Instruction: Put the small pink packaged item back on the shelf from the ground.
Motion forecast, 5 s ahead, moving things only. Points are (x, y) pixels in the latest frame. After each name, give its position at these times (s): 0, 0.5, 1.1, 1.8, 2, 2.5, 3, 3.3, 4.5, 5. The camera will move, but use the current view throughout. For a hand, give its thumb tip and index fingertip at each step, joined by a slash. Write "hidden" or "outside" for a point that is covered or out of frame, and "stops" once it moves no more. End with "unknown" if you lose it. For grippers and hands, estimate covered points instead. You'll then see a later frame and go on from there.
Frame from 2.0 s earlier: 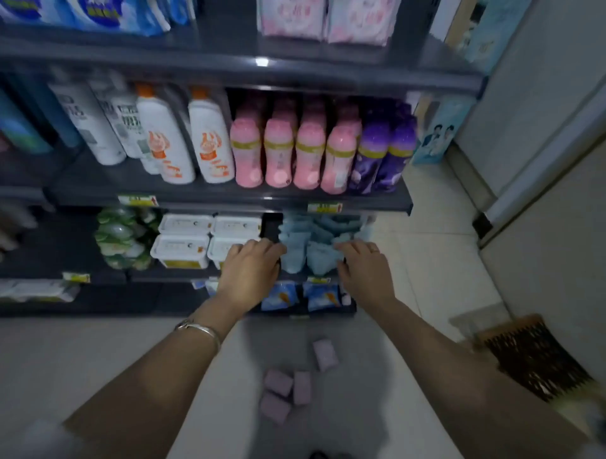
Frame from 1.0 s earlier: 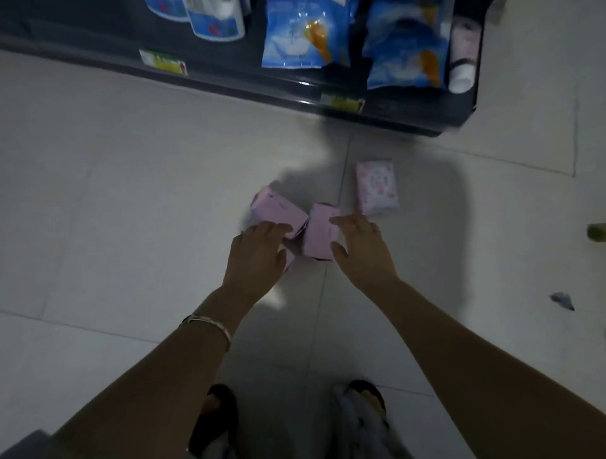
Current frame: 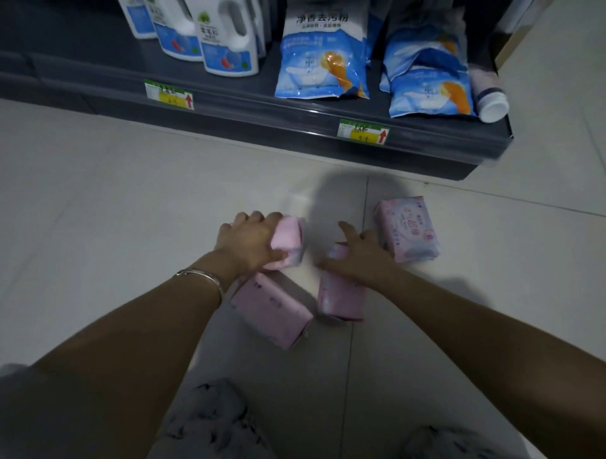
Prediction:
small pink sanitary pad pack: (282, 243) (280, 237) (270, 231) (286, 216) (283, 205) hidden hidden hidden hidden hidden
small pink sanitary pad pack: (341, 287) (340, 259) (323, 233) (331, 235) (356, 222) hidden hidden hidden hidden hidden
left hand: (289, 252)/(281, 213) (291, 225)/(268, 213) (279, 216)/(254, 202) (295, 218)/(262, 197) (296, 210)/(254, 193) unknown
right hand: (317, 260)/(338, 221) (340, 253)/(359, 206) (330, 233)/(346, 196) (337, 257)/(339, 207) (343, 247)/(385, 209) unknown

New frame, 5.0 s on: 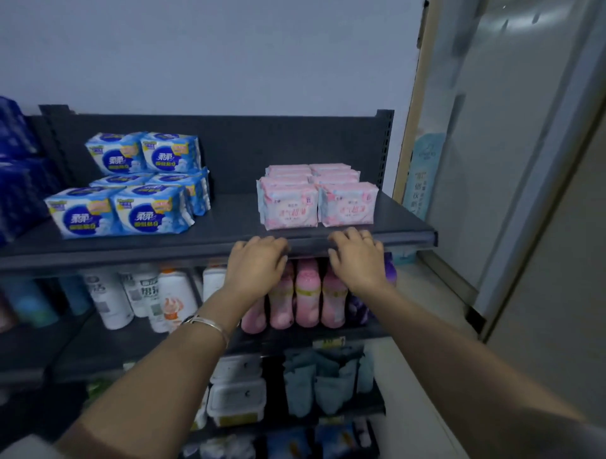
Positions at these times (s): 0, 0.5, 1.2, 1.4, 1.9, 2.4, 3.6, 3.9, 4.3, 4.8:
left hand: (286, 251)/(287, 243) (278, 375)/(279, 361) outside outside outside outside outside outside outside outside
right hand: (332, 245)/(332, 233) (352, 365)/(345, 353) outside outside outside outside outside outside outside outside

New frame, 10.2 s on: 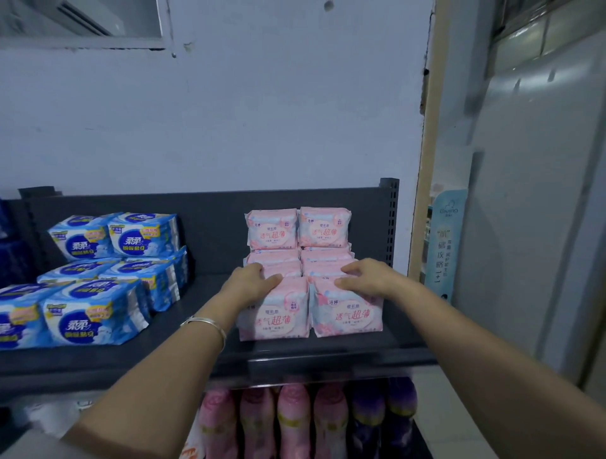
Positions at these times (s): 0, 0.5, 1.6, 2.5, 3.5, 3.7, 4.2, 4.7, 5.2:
left hand: (279, 273)/(260, 272) (287, 308)/(283, 271) (97, 349)/(104, 323) outside (57, 277)/(62, 259) (57, 281)/(65, 269) (59, 280)/(58, 273) (57, 294)/(68, 277) (4, 293)/(23, 274)
right hand: (333, 281)/(342, 268) (333, 278)/(361, 265) (173, 317)/(178, 288) (11, 346)/(37, 313) (120, 276)/(146, 275) (118, 280)/(140, 278) (114, 279)/(137, 272) (71, 310)/(115, 278) (49, 296)/(80, 272)

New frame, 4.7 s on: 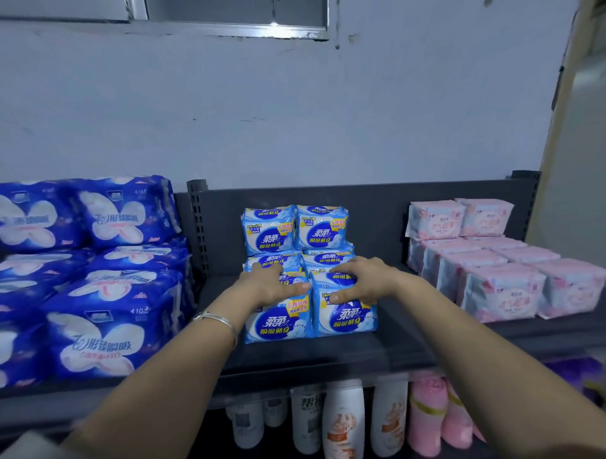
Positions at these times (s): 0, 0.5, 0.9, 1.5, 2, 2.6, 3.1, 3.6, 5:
left hand: (309, 285)/(281, 269) (280, 284)/(272, 265) (173, 327)/(171, 298) outside outside (1, 330)/(23, 282) outside/(19, 272) (41, 276)/(64, 257) (15, 238)/(26, 210)
right hand: (326, 300)/(330, 269) (319, 286)/(324, 262) (285, 310)/(286, 282) (112, 353)/(122, 298) (41, 334)/(59, 289) (82, 339)/(103, 277) (34, 313)/(93, 280) (103, 265)/(146, 256) (75, 234)/(98, 200)

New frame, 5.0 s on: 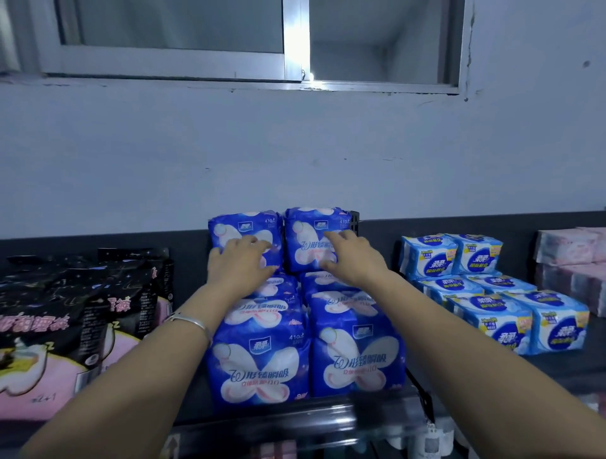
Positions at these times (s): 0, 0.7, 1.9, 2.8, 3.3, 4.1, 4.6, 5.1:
left hand: (275, 262)/(270, 238) (269, 247)/(255, 213) (34, 343)/(46, 317) (47, 343)/(52, 296) (60, 340)/(58, 297) (68, 344)/(66, 290) (90, 268)/(98, 257) (126, 274)/(136, 266)
right hand: (320, 259)/(326, 229) (343, 231)/(336, 209) (133, 324)/(138, 293) (125, 333)/(147, 298) (111, 336)/(123, 317) (121, 332)/(136, 312) (147, 294)/(162, 283) (157, 298)/(159, 280)

